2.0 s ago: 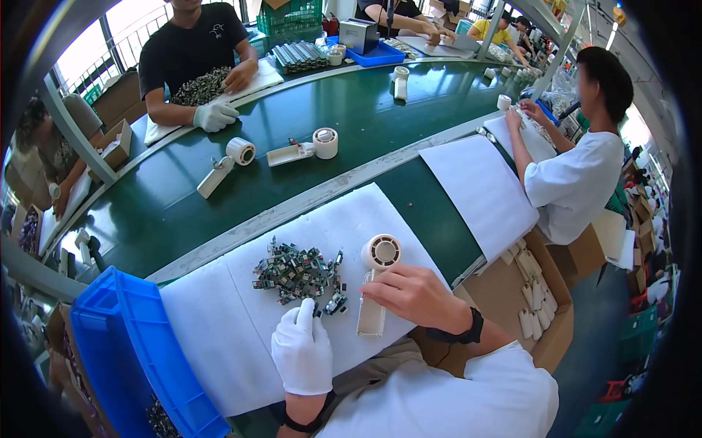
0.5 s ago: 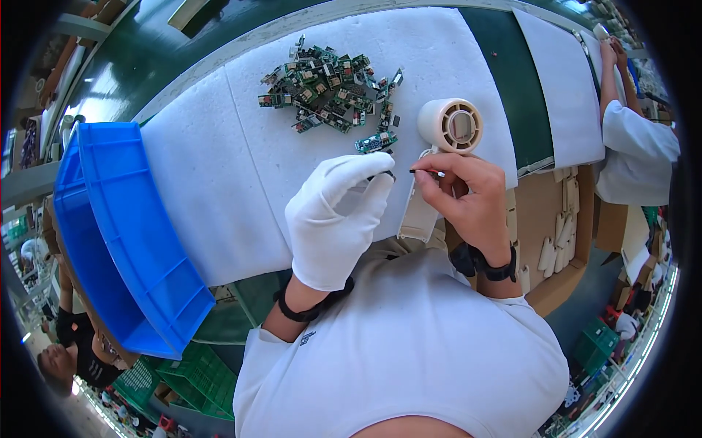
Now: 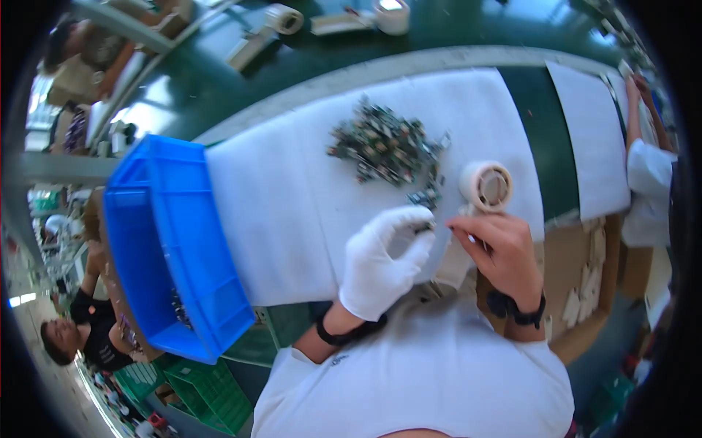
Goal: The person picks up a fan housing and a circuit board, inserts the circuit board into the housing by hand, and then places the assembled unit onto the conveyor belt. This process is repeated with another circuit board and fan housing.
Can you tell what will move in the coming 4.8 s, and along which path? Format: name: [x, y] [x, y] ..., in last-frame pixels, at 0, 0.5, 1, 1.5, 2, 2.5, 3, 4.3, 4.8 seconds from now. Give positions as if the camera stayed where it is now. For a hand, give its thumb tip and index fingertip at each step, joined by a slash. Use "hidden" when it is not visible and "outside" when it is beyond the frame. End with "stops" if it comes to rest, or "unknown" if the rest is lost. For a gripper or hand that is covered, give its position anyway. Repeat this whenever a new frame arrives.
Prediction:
white handheld fan housing: [476, 208] [476, 208] [486, 206] [484, 216] [480, 224] [477, 218] [475, 225] [457, 207] [447, 217]
small green circuit board: [424, 227] [449, 221] [441, 214] [448, 226] [453, 243] [456, 239] [456, 233] [431, 229] [423, 231]
left hand: [426, 236]/[422, 212] [443, 232]/[446, 205] [434, 229]/[435, 205] [437, 239]/[442, 215] [440, 254]/[450, 235] [442, 255]/[454, 231] [441, 249]/[452, 223] [421, 244]/[432, 220] [405, 227]/[418, 203]
right hand: [461, 235]/[455, 223] [458, 230]/[459, 223] [458, 226]/[462, 221] [459, 237]/[463, 233] [463, 248]/[470, 238] [464, 246]/[469, 235] [469, 256]/[467, 245] [441, 239]/[448, 234] [488, 173]/[501, 150]

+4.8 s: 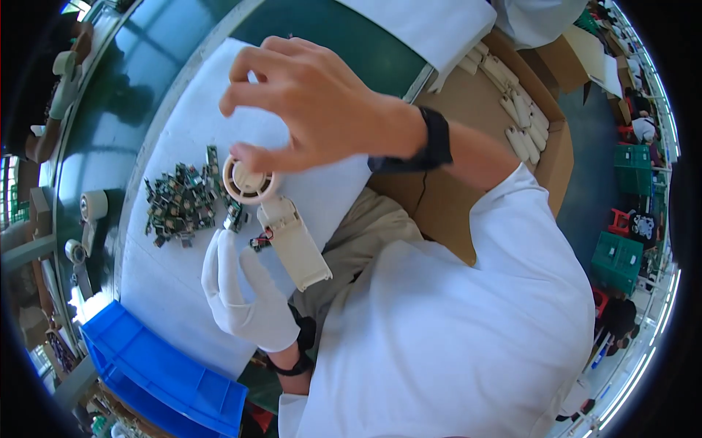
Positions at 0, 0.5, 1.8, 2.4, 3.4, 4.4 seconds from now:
white handheld fan housing: [272, 210] [268, 174] [158, 55] [149, 74] [115, 168] [115, 168]
small green circuit board: [260, 242] hidden [127, 67] [111, 86] [29, 242] [29, 242]
small green circuit board: hidden hidden [246, 206] [250, 215] [256, 217] [263, 213]
left hand: [247, 250]/[227, 231] [249, 234]/[230, 216] [258, 221]/[236, 206] [260, 229]/[239, 213] [260, 238]/[245, 222] [266, 229]/[250, 215]
right hand: [243, 156]/[239, 121] [230, 157]/[224, 145] [150, 47]/[163, 30] [132, 73]/[147, 50] [78, 95]/[94, 71] [115, 86]/[109, 53]

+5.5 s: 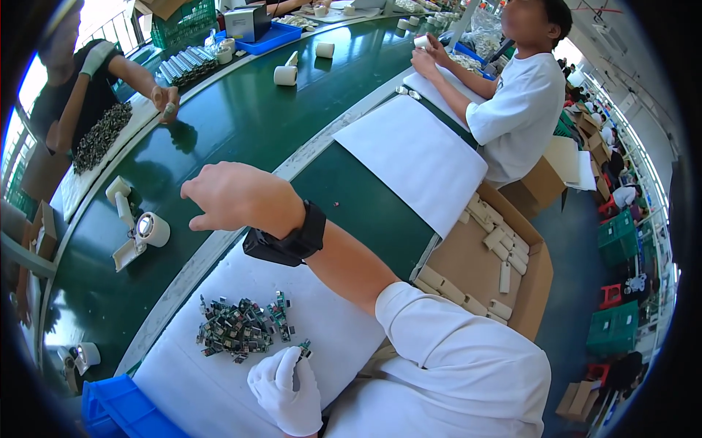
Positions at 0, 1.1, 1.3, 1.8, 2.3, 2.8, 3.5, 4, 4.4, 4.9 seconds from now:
right hand: [197, 229]/[193, 197] [212, 224]/[208, 193] [210, 221]/[208, 191] [207, 230]/[203, 199] [205, 232]/[200, 200] [203, 236]/[196, 204] stops

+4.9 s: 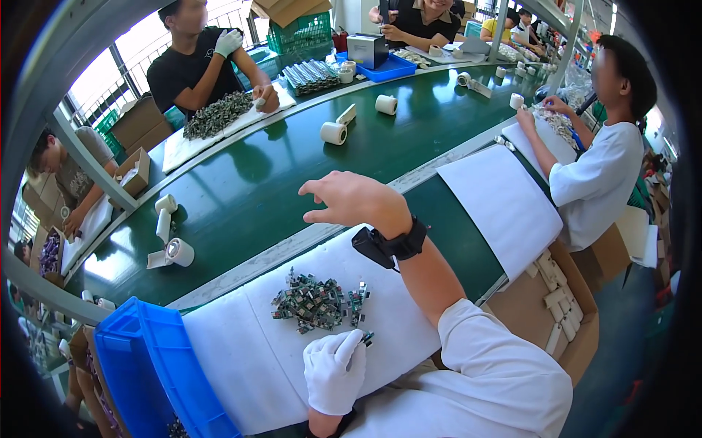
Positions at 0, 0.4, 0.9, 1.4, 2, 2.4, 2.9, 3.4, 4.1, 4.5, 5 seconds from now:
white handheld fan housing: [338, 128] [338, 128] [338, 128] [338, 128] [338, 128] [338, 128] [287, 148] [283, 189] [379, 218] [371, 240] [392, 284]
small green circuit board: [367, 338] [369, 338] [359, 337] [353, 328] [367, 341] [371, 337] [355, 333] [364, 335] [365, 333] [362, 330] [356, 333]
left hand: [359, 349]/[361, 336] [360, 348]/[362, 335] [355, 345]/[355, 334] [350, 337]/[350, 325] [357, 351]/[360, 340] [366, 355]/[371, 341] [360, 346]/[363, 331] [369, 351]/[372, 337] [367, 348]/[368, 334] [370, 350]/[367, 329] [360, 347]/[362, 330]
right hand: [310, 219]/[308, 191] [309, 220]/[307, 193] [304, 216]/[303, 191] [298, 215]/[297, 188] [301, 202]/[300, 174] [331, 185]/[334, 163] [291, 166]/[283, 136] [299, 211]/[290, 175] [357, 196]/[383, 203] [358, 205]/[377, 208] [393, 243]/[402, 246]

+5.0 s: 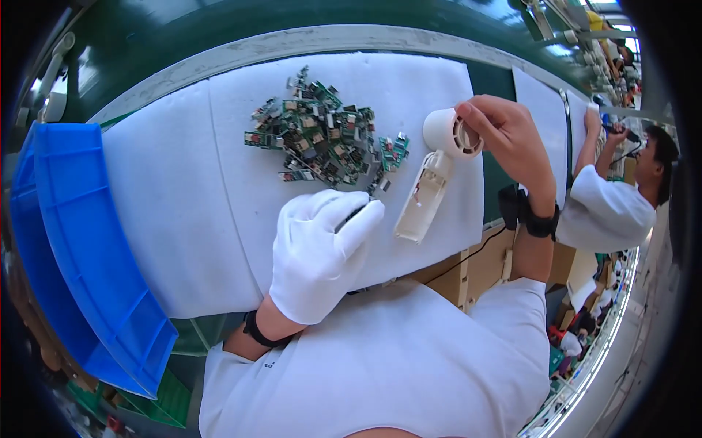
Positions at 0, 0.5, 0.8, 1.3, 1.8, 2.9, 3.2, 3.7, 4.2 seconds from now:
white handheld fan housing: [441, 162] [435, 183] [419, 187] [433, 187] [429, 188] [415, 215] [412, 219] [409, 227] [403, 224]
small green circuit board: [363, 206] [383, 242] [374, 239] [361, 236] [363, 232] [392, 232] [382, 239] [379, 246] [386, 242]
left hand: [356, 225]/[381, 209] [365, 245]/[383, 238] [372, 268]/[388, 257] [355, 244]/[359, 221] [358, 242]/[365, 219] [374, 247]/[386, 218] [370, 251]/[386, 226] [367, 256]/[376, 232] [373, 253]/[384, 234]
right hand: [461, 110]/[458, 119] [412, 221]/[411, 198] [404, 225]/[396, 203] [400, 208]/[407, 193] [403, 205]/[404, 197] [402, 240]/[403, 236] [398, 240]/[400, 236] [387, 253]/[390, 242] [386, 248]/[388, 235]

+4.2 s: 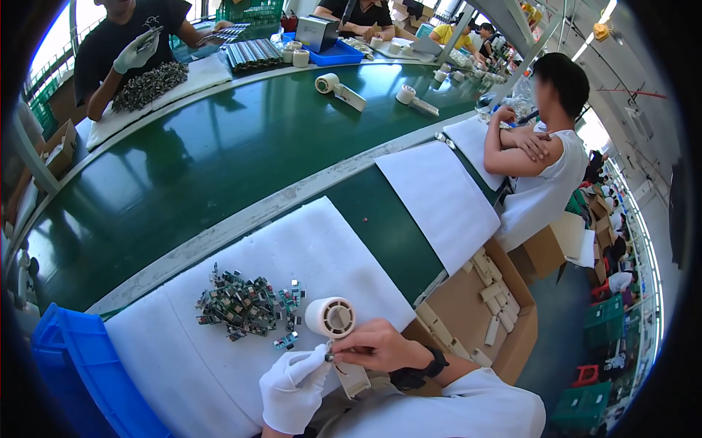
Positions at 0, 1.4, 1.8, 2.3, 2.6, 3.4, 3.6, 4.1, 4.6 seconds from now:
white handheld fan housing: [338, 337] [337, 330] [336, 324] [344, 321] [338, 320] [336, 325] [338, 326] [336, 330] [341, 333]
small green circuit board: [330, 356] [324, 345] [325, 340] [331, 339] [326, 338] [327, 348] [330, 351] [328, 349] [342, 356]
left hand: [325, 367]/[322, 351] [319, 360]/[315, 342] [320, 355]/[314, 338] [321, 358]/[318, 341] [319, 357]/[314, 338] [319, 363]/[317, 345] [320, 368]/[323, 350] [323, 366]/[322, 348] [331, 375]/[330, 357]
right hand: [335, 360]/[331, 350] [332, 365]/[328, 356] [335, 351]/[330, 341] [338, 348]/[341, 338] [336, 345]/[343, 335] [338, 351]/[344, 342] [341, 356]/[347, 347] [334, 362]/[348, 354] [335, 335]/[334, 310]

